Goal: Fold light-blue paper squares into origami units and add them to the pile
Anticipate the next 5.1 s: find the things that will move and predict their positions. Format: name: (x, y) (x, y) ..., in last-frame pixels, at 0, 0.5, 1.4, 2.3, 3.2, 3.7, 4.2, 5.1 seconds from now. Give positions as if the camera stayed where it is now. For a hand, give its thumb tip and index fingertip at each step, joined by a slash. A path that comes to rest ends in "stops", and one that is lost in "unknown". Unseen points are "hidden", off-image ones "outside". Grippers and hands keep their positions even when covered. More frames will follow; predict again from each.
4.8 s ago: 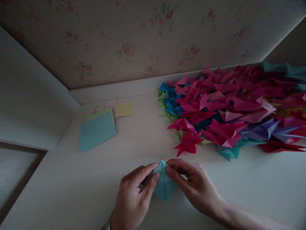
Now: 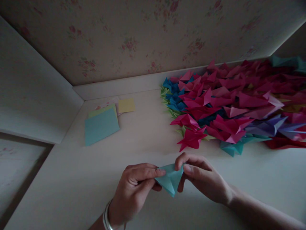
light-blue folded origami paper: (170, 178) (169, 165) (169, 171) (169, 178) (171, 163) (166, 170) (167, 168) (165, 179)
left hand: (159, 175)/(168, 176) (160, 175)/(166, 163) (163, 174)/(167, 178) (165, 173)/(167, 183) (168, 178)/(172, 169) (164, 176)/(166, 156) (160, 176)/(168, 162) (159, 166)/(160, 157)
right hand: (181, 168)/(177, 171) (171, 171)/(171, 152) (166, 177)/(163, 165) (174, 162)/(175, 179) (167, 173)/(167, 170) (170, 172)/(168, 172) (175, 172)/(164, 163) (176, 175)/(161, 174)

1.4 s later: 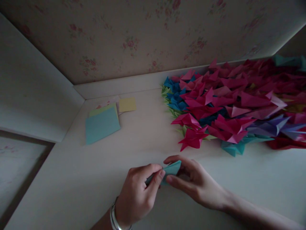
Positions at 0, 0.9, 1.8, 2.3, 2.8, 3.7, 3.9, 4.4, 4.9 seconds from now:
light-blue folded origami paper: (169, 171) (169, 178) (171, 163) (167, 169) (168, 167) (165, 178) (163, 180) (166, 167) (167, 167)
left hand: (164, 173)/(168, 178) (166, 173)/(168, 183) (169, 177)/(173, 168) (165, 175)/(167, 155) (161, 176)/(169, 162) (159, 166)/(161, 157) (158, 164)/(159, 160) (158, 169)/(156, 160) (157, 168)/(160, 168)
right hand: (166, 177)/(163, 165) (175, 161)/(175, 179) (168, 173)/(168, 169) (171, 172)/(169, 172) (176, 172)/(165, 162) (177, 175)/(162, 173) (173, 180)/(158, 174) (175, 168)/(167, 161) (174, 171)/(166, 168)

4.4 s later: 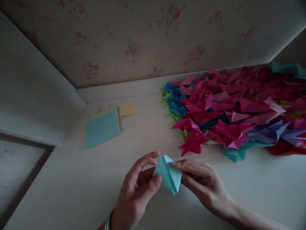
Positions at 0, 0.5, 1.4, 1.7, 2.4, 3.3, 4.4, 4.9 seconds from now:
light-blue folded origami paper: (168, 173) (169, 173) (170, 174) (169, 172) (163, 188) (169, 179) (169, 174) (166, 180)
left hand: (159, 175)/(157, 165) (158, 174)/(162, 174) (162, 172)/(166, 168) (162, 171)/(166, 162) (159, 167)/(161, 166) (166, 176)/(174, 187) (171, 182)/(171, 176) (172, 182)/(173, 182)
right hand: (177, 174)/(169, 167) (176, 177)/(167, 173) (176, 168)/(174, 170) (173, 168)/(170, 168) (172, 181)/(163, 176) (177, 177)/(166, 181) (171, 181)/(168, 180) (172, 171)/(170, 184)

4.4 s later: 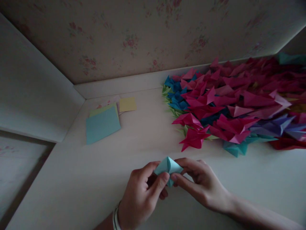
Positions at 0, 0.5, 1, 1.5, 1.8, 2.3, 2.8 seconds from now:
light-blue folded origami paper: (169, 169) (166, 175) (167, 176) (169, 168) (170, 171) (168, 171) (172, 175)
left hand: (170, 176)/(171, 171) (172, 177)/(173, 176) (172, 176)/(173, 171) (163, 167)/(170, 162) (163, 168)/(170, 167) (169, 173)/(168, 175) (165, 172)/(170, 166)
right hand: (171, 175)/(168, 174) (172, 166)/(170, 178) (171, 168)/(169, 176) (174, 163)/(169, 171) (174, 166)/(171, 172) (173, 168)/(170, 173) (181, 166)/(174, 164)

